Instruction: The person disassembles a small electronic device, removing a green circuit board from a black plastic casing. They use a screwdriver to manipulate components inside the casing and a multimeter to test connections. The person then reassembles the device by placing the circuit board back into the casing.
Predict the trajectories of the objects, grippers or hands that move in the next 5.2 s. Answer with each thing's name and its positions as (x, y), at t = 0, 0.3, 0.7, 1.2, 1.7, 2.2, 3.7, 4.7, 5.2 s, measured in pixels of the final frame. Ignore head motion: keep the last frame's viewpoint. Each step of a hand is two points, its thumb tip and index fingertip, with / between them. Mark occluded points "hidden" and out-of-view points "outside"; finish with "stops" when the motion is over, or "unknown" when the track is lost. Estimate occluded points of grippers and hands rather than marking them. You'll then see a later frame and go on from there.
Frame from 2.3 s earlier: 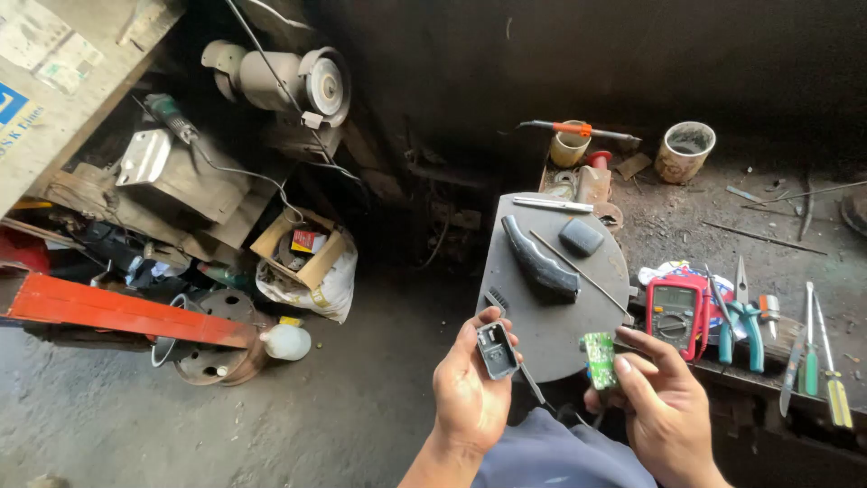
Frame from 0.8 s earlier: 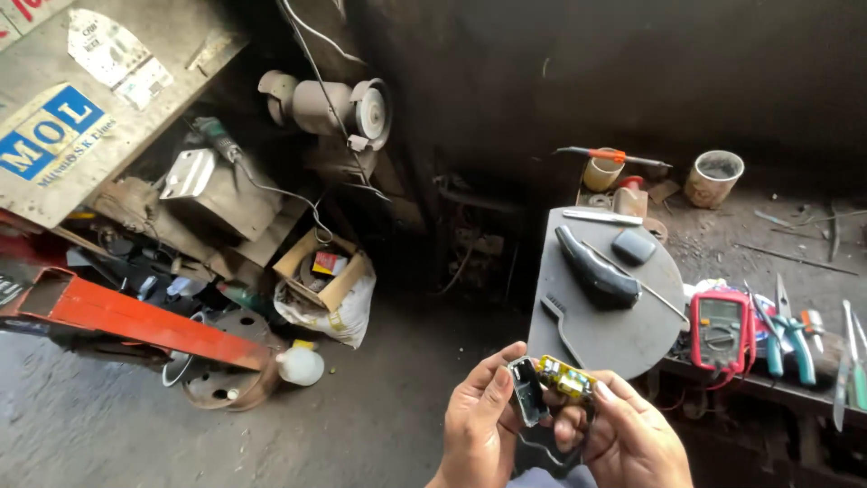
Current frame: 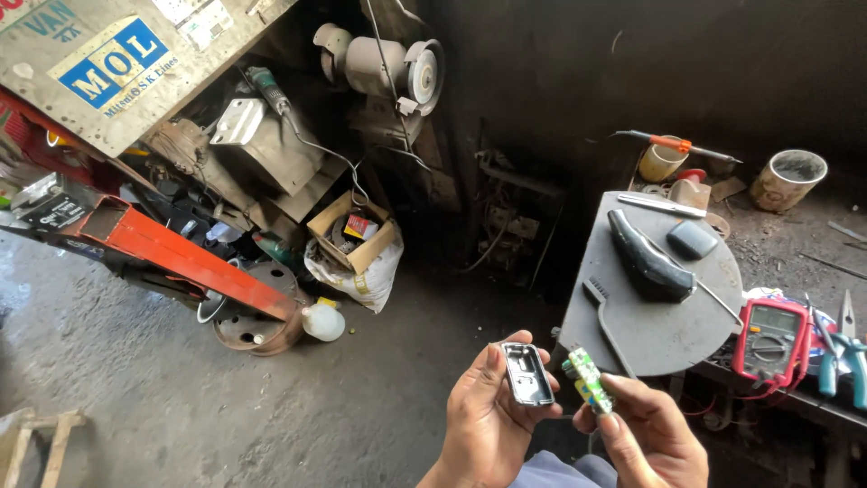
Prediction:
black plastic casing: (527, 374) (565, 373) (601, 373) (606, 361) (611, 363) (605, 358) (606, 372) (599, 363) (596, 357)
green circuit board: (588, 381) (620, 382) (652, 373) (652, 369) (629, 361) (622, 356) (622, 370) (614, 362) (611, 353)
left hand: (494, 349)/(528, 337) (531, 352)/(557, 341) (568, 351)/(587, 327) (580, 343)/(590, 319) (586, 342)/(598, 322) (586, 337)/(598, 322) (591, 351)/(601, 331) (581, 343)/(593, 328) (582, 341)/(584, 322)
right hand: (604, 420)/(609, 380) (640, 420)/(638, 380) (673, 419)/(670, 373) (671, 408)/(667, 371) (639, 399)/(638, 364) (636, 394)/(634, 360) (640, 410)/(631, 366) (630, 400)/(620, 356) (622, 392)/(616, 346)

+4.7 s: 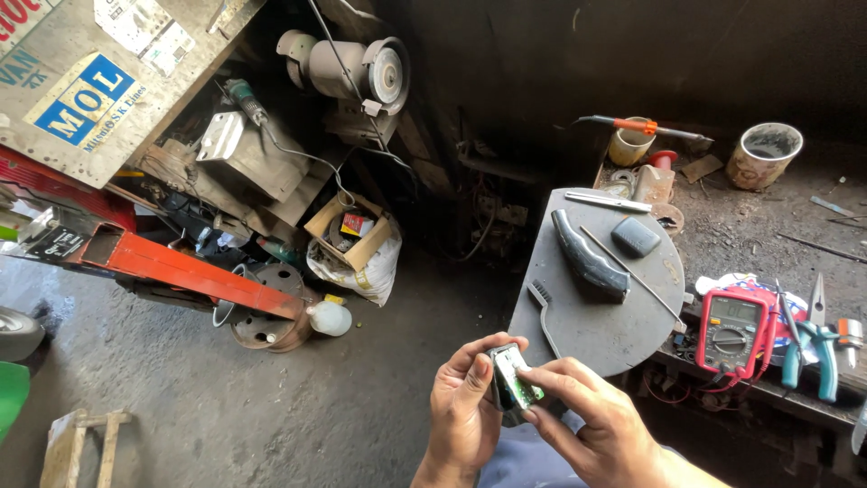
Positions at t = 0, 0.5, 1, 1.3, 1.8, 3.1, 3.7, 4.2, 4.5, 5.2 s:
black plastic casing: (504, 378) (504, 371) (504, 376) (502, 378) (495, 381) (495, 365) (495, 362) (498, 369) stops
left hand: (484, 359)/(504, 341) (487, 357)/(498, 335) (488, 365)/(496, 339) (493, 370)/(492, 344) (469, 364)/(485, 344) (466, 346)/(486, 333) (467, 342)/(489, 329) (477, 355)/(489, 334) (475, 355)/(490, 337) (475, 351)/(496, 340)
right hand: (530, 414)/(521, 371) (524, 406)/(519, 361) (526, 412)/(519, 367) (535, 408)/(526, 365) (558, 387)/(526, 364) (538, 402)/(535, 370) (532, 401)/(533, 369) (519, 402)/(522, 367) (515, 405)/(515, 369) (505, 409)/(510, 374)

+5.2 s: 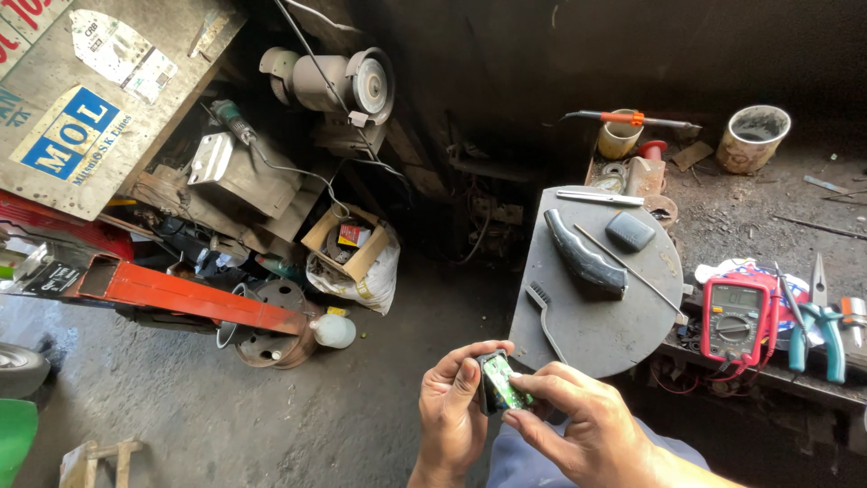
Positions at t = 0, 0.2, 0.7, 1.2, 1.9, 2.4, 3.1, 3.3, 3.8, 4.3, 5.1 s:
black plastic casing: (493, 384) (493, 381) (496, 381) (498, 381) (501, 381) (501, 382) (497, 371) (501, 372) (511, 385) (508, 387) (502, 387)
left hand: (473, 362)/(493, 348) (472, 361)/(493, 348) (475, 360)/(494, 346) (475, 358)/(498, 349) (483, 367)/(496, 346) (484, 373)/(493, 350) (471, 353)/(484, 336) (473, 357)/(485, 339) (493, 383)/(497, 355) (488, 388)/(489, 360) (485, 394)/(481, 365)
right hand: (507, 419)/(510, 382) (506, 417)/(509, 381) (509, 414)/(509, 368) (509, 417)/(516, 364) (513, 418)/(516, 362) (513, 418)/(515, 366) (526, 420)/(511, 354) (521, 412)/(520, 358) (529, 412)/(536, 374) (527, 418)/(523, 370) (521, 419)/(515, 369)

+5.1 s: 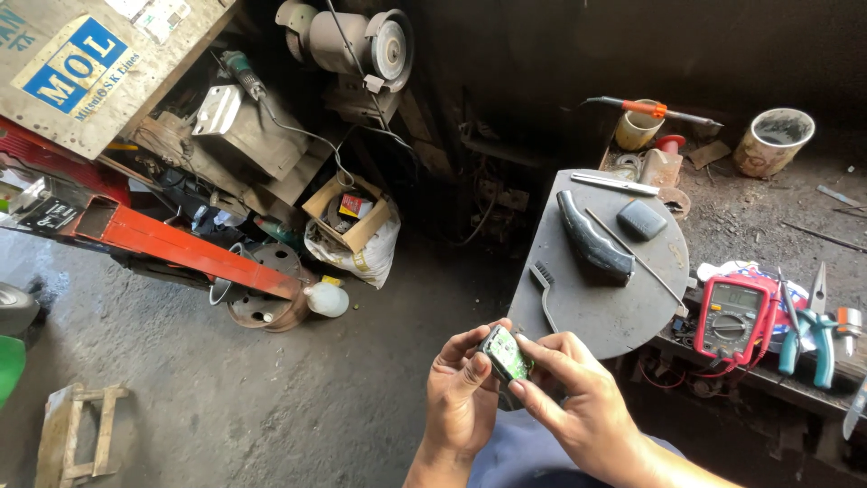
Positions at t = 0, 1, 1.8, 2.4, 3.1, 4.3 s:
black plastic casing: (500, 357) (493, 340) (493, 342) (494, 345) (498, 354) (497, 361)
left hand: (483, 361)/(482, 333) (487, 338)/(484, 317) (482, 350)/(485, 324) (479, 350)/(481, 324) stops
right hand: (516, 388)/(514, 341) (523, 363)/(505, 331) (532, 362)/(518, 354) (518, 382)/(510, 362) (527, 388)/(534, 344) (526, 386)/(528, 360)

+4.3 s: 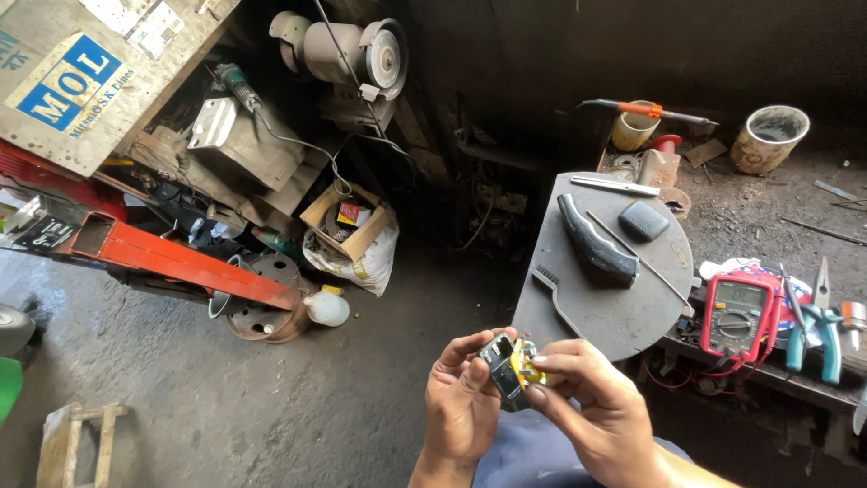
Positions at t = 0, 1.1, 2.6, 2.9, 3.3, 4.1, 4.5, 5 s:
black plastic casing: (503, 371) (513, 385) (487, 385) (490, 367) (506, 366) (496, 352) (506, 350) (486, 353)
green circuit board: (527, 365) (539, 372) (520, 381) (551, 364) (584, 355) (572, 356) (601, 357) (547, 247)
left hand: (480, 363)/(488, 338) (484, 379)/(492, 351) (461, 377)/(474, 354) (468, 355)/(481, 340) (490, 333)/(519, 343) (488, 317)/(515, 334) (513, 328)/(518, 327) (476, 322)/(499, 330)
right hand: (532, 397)/(534, 370) (557, 374)/(532, 367) (541, 379)/(525, 369) (577, 364)/(553, 349) (598, 360)/(576, 355) (583, 360)/(559, 353) (633, 351)/(597, 352) (541, 250)/(550, 234)

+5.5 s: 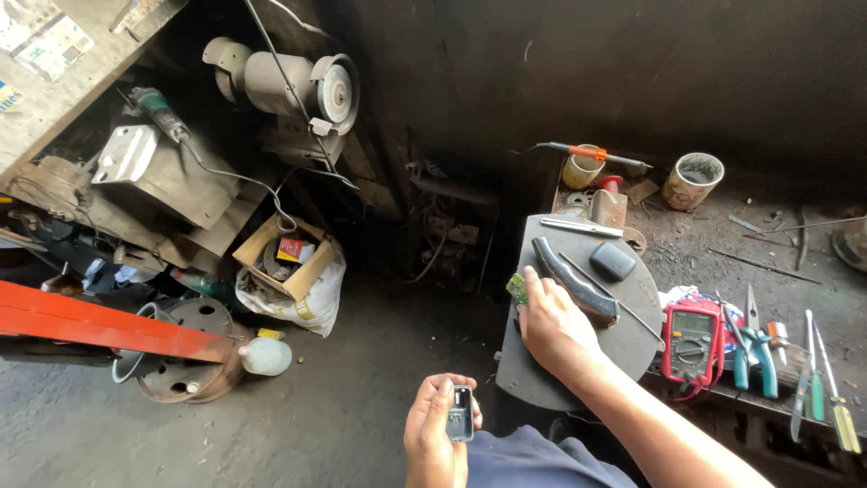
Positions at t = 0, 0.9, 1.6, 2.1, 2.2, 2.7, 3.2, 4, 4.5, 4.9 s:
black plastic casing: (459, 413) (516, 408) (461, 395) (519, 393) (534, 395) (588, 405) (591, 434) (553, 469) stops
green circuit board: (519, 287) (529, 304) (521, 305) stops
thin metal knife: (799, 401) (799, 401) (799, 401) (799, 401) (799, 401) (791, 395) (760, 426) (671, 452) (667, 444) (657, 449)
left hand: (446, 382)/(465, 385) (508, 371)/(524, 382) (438, 373)/(460, 366) (518, 370)/(521, 369) (532, 368)/(534, 373) (560, 379)/(586, 373) (561, 410)/(584, 395) (519, 437)/(551, 425) (521, 437)/(558, 430) (522, 437)/(557, 432)
right hand: (521, 311)/(530, 268) (533, 339)/(538, 302) (642, 367)/(634, 351) (710, 426)/(713, 439) (747, 424)/(751, 440) (795, 402)/(796, 400) (775, 468)/(753, 437) (616, 460)/(600, 446) (596, 455)/(595, 440) (591, 458)/(586, 447)

